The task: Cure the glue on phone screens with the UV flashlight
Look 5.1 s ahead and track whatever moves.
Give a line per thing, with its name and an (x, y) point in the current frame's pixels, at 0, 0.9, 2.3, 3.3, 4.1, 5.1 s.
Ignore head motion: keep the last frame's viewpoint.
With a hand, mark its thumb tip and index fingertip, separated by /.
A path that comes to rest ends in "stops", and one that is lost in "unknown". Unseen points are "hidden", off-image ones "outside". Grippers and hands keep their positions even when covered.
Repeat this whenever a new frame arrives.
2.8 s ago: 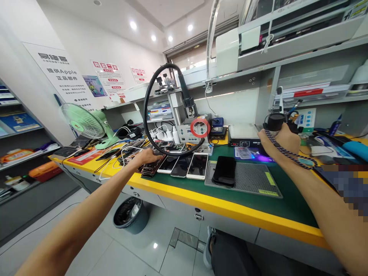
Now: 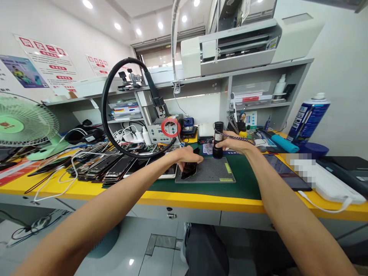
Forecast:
black UV flashlight: hidden (218, 137) (191, 135) stops
black phone screen: (189, 168) (187, 168) (186, 157) (207, 152) (207, 153) (111, 178)
left hand: (201, 163)/(195, 160) (199, 163)/(196, 160) (184, 151)/(185, 144) (207, 160)/(201, 149) (215, 164)/(198, 146) (103, 195)/(95, 190)

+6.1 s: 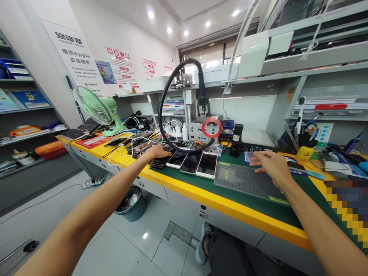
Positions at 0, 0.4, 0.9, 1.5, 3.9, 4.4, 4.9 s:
white charging cable: (128, 150) (128, 150) (128, 150) (128, 150) (130, 136) (128, 140) (122, 153)

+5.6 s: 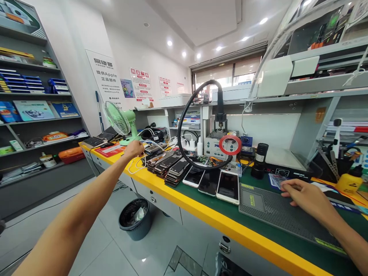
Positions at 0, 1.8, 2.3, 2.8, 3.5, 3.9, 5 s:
black phone screen: hidden hidden hidden hidden (164, 163) (181, 163) (258, 160)

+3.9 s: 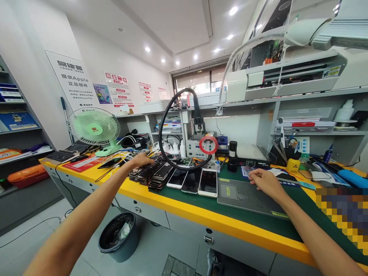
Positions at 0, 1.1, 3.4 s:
black UV flashlight: (232, 156) hidden (258, 141)
black phone screen: (164, 167) (227, 156) (236, 177)
right hand: (249, 175)/(249, 177) (250, 174)/(249, 176) (249, 145)/(251, 141)

